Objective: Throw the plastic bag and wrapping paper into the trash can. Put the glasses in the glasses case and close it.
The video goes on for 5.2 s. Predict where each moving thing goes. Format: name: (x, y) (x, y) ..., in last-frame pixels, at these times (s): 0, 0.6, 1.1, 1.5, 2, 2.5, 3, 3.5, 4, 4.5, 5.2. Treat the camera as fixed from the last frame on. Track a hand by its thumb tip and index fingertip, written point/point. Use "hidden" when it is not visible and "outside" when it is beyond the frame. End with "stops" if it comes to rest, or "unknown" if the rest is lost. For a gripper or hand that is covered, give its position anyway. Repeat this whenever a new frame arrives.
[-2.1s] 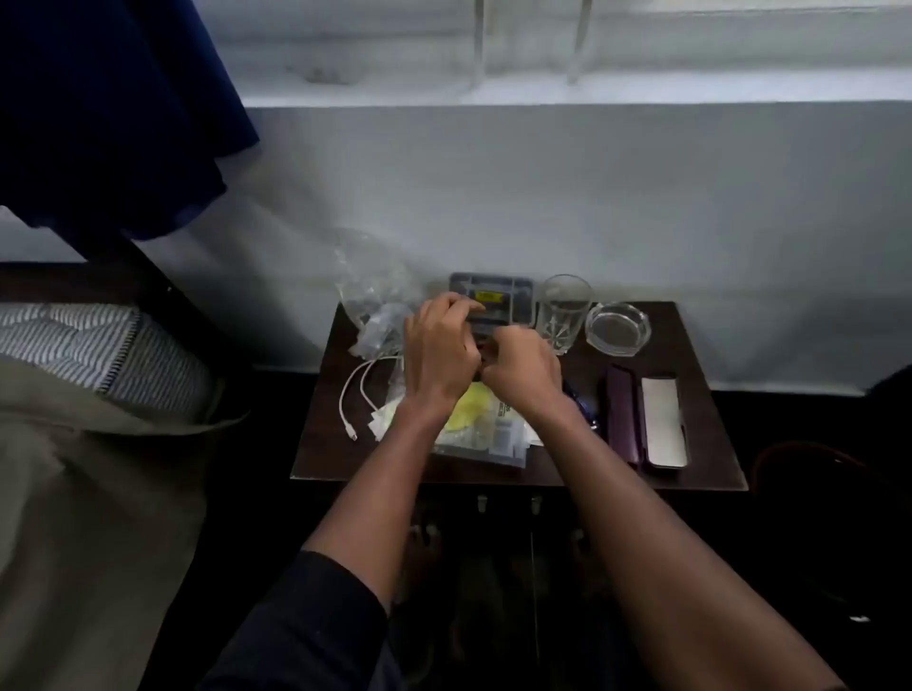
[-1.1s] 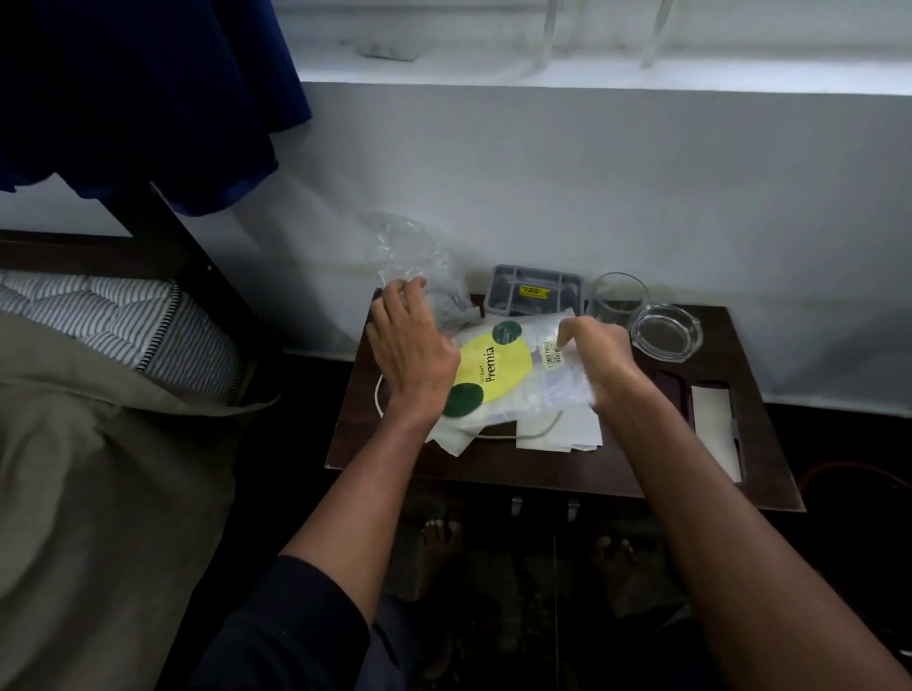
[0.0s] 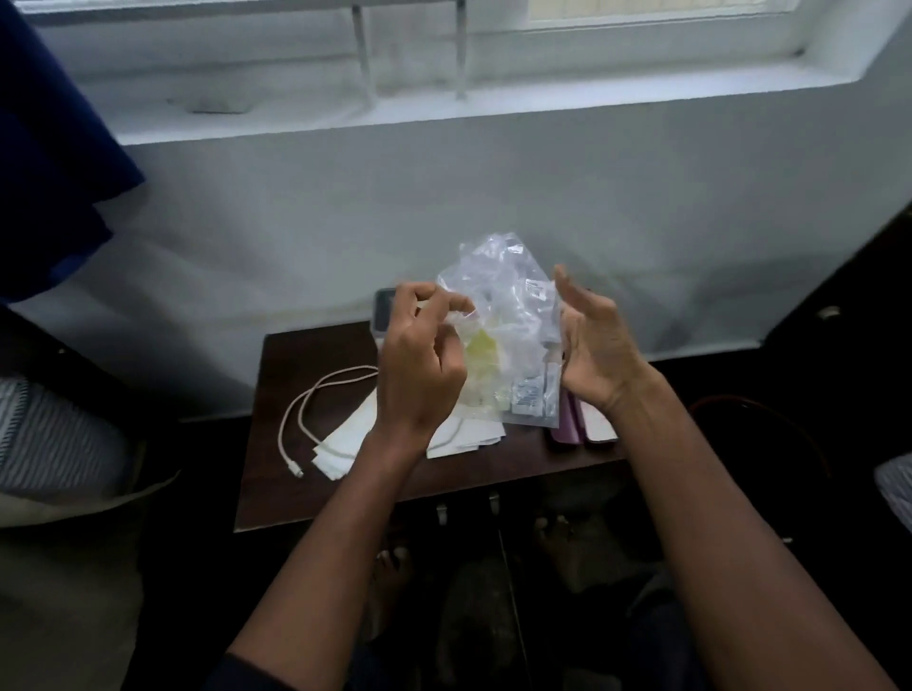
clear plastic bag: (499, 299) (751, 325) (787, 441) (749, 446) stops
yellow and green printed wrapper: (502, 379) (773, 406) (783, 483) (763, 479) stops
blue glasses: (519, 398) (519, 398) (519, 398) (519, 398) (519, 398) (519, 398) (519, 398) (506, 393) (498, 397) (501, 382) (517, 380)
purple glasses case: (581, 420) (581, 420) (581, 420) (581, 420) (581, 420) (581, 420) (581, 420) (581, 420) (581, 420) (581, 420) (565, 403)
left hand: (439, 333)/(468, 314) (726, 350)/(727, 344) (761, 436)/(776, 427) (747, 456)/(757, 439) (728, 432)/(731, 421) (602, 382)/(620, 375) (510, 387)/(520, 378) (483, 346)/(490, 341) (501, 336)/(501, 340) (497, 387)/(501, 378) (507, 395)/(490, 371)
right hand: (544, 277)/(511, 292) (766, 341)/(765, 332) (795, 454)/(797, 457) (757, 474)/(753, 474) (746, 433)/(739, 433) (629, 394)/(614, 382) (540, 373)/(523, 366) (504, 396)/(512, 377) (518, 375)/(515, 377) (505, 387)/(512, 389) (567, 387)/(590, 376)

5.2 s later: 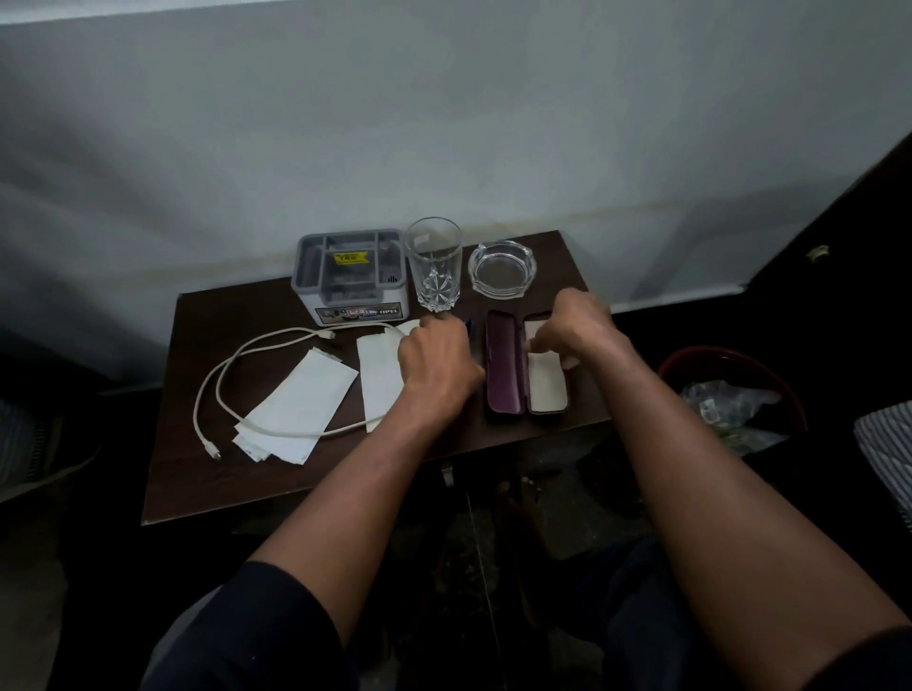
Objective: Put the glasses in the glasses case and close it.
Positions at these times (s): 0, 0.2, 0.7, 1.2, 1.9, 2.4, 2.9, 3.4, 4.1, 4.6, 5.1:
blue glasses: (472, 339) (459, 322) (485, 339) (499, 354) (497, 352) (498, 352) (475, 367) (474, 364) hidden hidden hidden
purple glasses case: (526, 365) (505, 366) (478, 344) (483, 336) (478, 330) (466, 329) (462, 348) (465, 349) (486, 358) (479, 334) (485, 358)
left hand: (460, 358)/(442, 330) (460, 344)/(442, 338) (464, 351)/(456, 342) (480, 362)/(459, 345) (474, 356)/(462, 336) (489, 363)/(486, 336) (458, 388)/(439, 308) (460, 380)/(459, 304) (476, 392)/(490, 321) (482, 356)/(480, 324) (486, 372)/(471, 344)
right hand: (529, 347)/(556, 333) (528, 349)/(545, 344) (517, 350)/(497, 356) (524, 347)/(518, 349) (494, 331)/(505, 340) (512, 361)/(513, 343) (508, 355)/(516, 346) (500, 358)/(510, 342) (489, 317)/(502, 332) (486, 310)/(498, 316) (500, 326)/(506, 327)

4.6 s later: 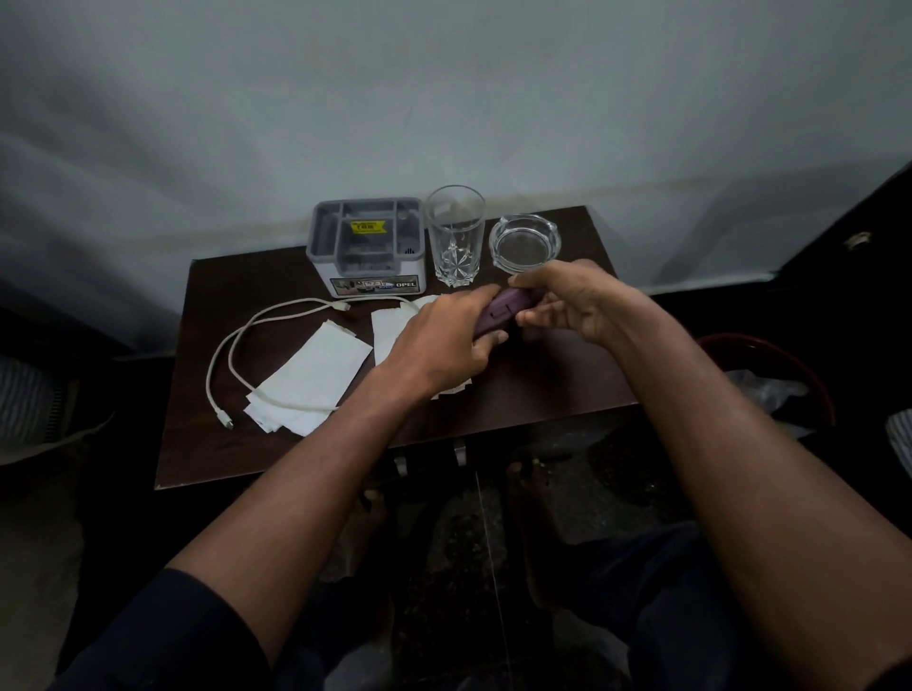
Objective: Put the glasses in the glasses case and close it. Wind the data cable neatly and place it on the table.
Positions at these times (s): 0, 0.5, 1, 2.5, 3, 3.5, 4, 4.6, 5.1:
purple glasses case: (503, 309) (507, 335) (478, 350) stops
white data cable: (296, 353) (296, 353) (296, 353) (276, 331) (326, 290) (361, 273) (366, 254) (320, 234) (277, 249)
left hand: (502, 334)/(502, 301) (505, 351)/(491, 321) (422, 325)/(440, 312) (370, 285)/(361, 299) (340, 242)/(342, 251) (320, 247)/(340, 263) (318, 229)/(336, 281) (260, 200)/(269, 162) (275, 248)/(289, 188)
right hand: (508, 286)/(520, 293) (521, 304)/(528, 305) (469, 317)/(453, 312) (400, 290)/(400, 302) (349, 284)/(372, 257) (432, 236)/(442, 221) (483, 175)/(476, 195) (385, 263)/(380, 255) (305, 314)/(325, 313)

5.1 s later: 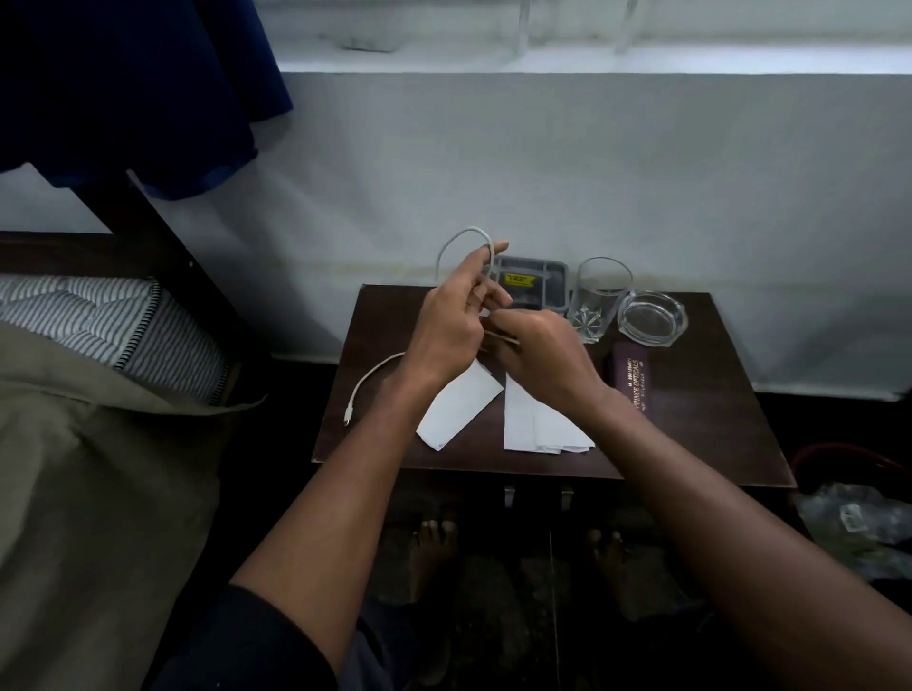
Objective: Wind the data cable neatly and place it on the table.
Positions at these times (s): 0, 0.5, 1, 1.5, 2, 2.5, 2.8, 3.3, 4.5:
white data cable: (463, 285) (470, 321) (443, 306) (400, 259) (379, 247) (393, 283) (434, 339) (493, 365) (506, 399)
left hand: (476, 283)/(499, 241) (452, 313)/(479, 342) (416, 270)/(423, 290) (361, 233)/(360, 240) (328, 211)/(338, 231) (353, 228)/(365, 247) (408, 267)/(414, 281) (473, 298)/(470, 308) (507, 346)/(496, 355)
right hand: (481, 338)/(495, 341) (489, 304)/(494, 303) (457, 292)/(477, 269) (426, 277)/(413, 288) (428, 296)/(423, 306) (377, 346)/(350, 366) (400, 391)/(408, 434) (445, 419)/(447, 424) (527, 371)/(525, 421)

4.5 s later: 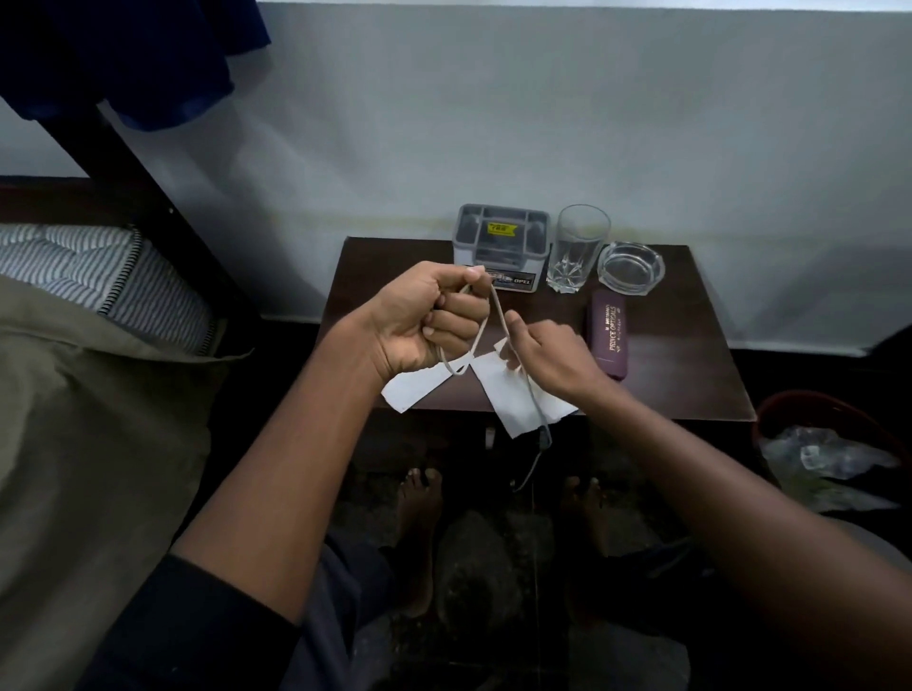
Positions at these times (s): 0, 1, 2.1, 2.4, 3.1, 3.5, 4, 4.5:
white data cable: (484, 335) (495, 341) (493, 337) (465, 290) (470, 308) (454, 345) (462, 299) (501, 259)
left hand: (484, 280)/(472, 285) (498, 297)/(471, 305) (492, 312)/(498, 351) (461, 232)/(469, 251) (481, 289)/(481, 326) (500, 281)/(494, 334) (449, 250)/(440, 265) (472, 238)/(482, 256)
right hand: (506, 311)/(504, 362) (499, 342)/(500, 345) (502, 333)/(512, 323) (511, 291)/(498, 339) (470, 338)/(479, 364) (498, 301)/(505, 311) (512, 269)/(462, 306) (526, 252)/(517, 261)

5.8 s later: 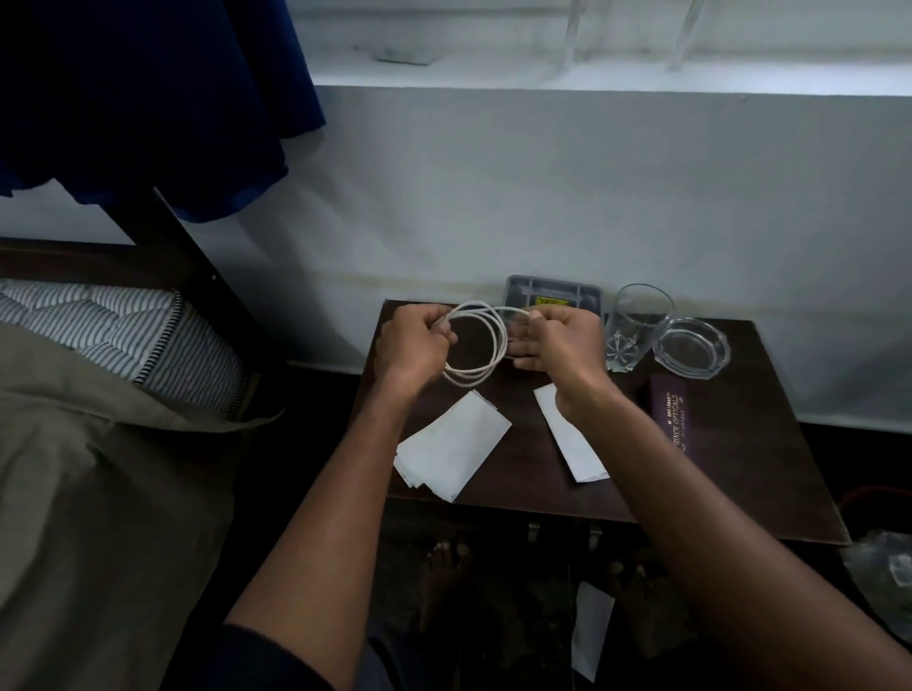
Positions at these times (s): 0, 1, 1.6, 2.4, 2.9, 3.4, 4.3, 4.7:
white data cable: (473, 342) (489, 343) (525, 348) (483, 344) (469, 336) (456, 341) (470, 343) (464, 345)
left hand: (443, 321)/(457, 324) (467, 317)/(482, 324) (502, 321)/(526, 311) (459, 316)/(475, 307) (438, 312)/(451, 306) (437, 336)/(436, 320) (456, 350)/(457, 339) (467, 439)/(436, 397)
right hand: (534, 320)/(514, 321) (507, 363)/(499, 356) (541, 346)/(568, 312) (531, 347)/(535, 345) (507, 354)/(501, 351) (488, 359)/(477, 348) (494, 366)/(486, 362) (505, 399)/(485, 393)

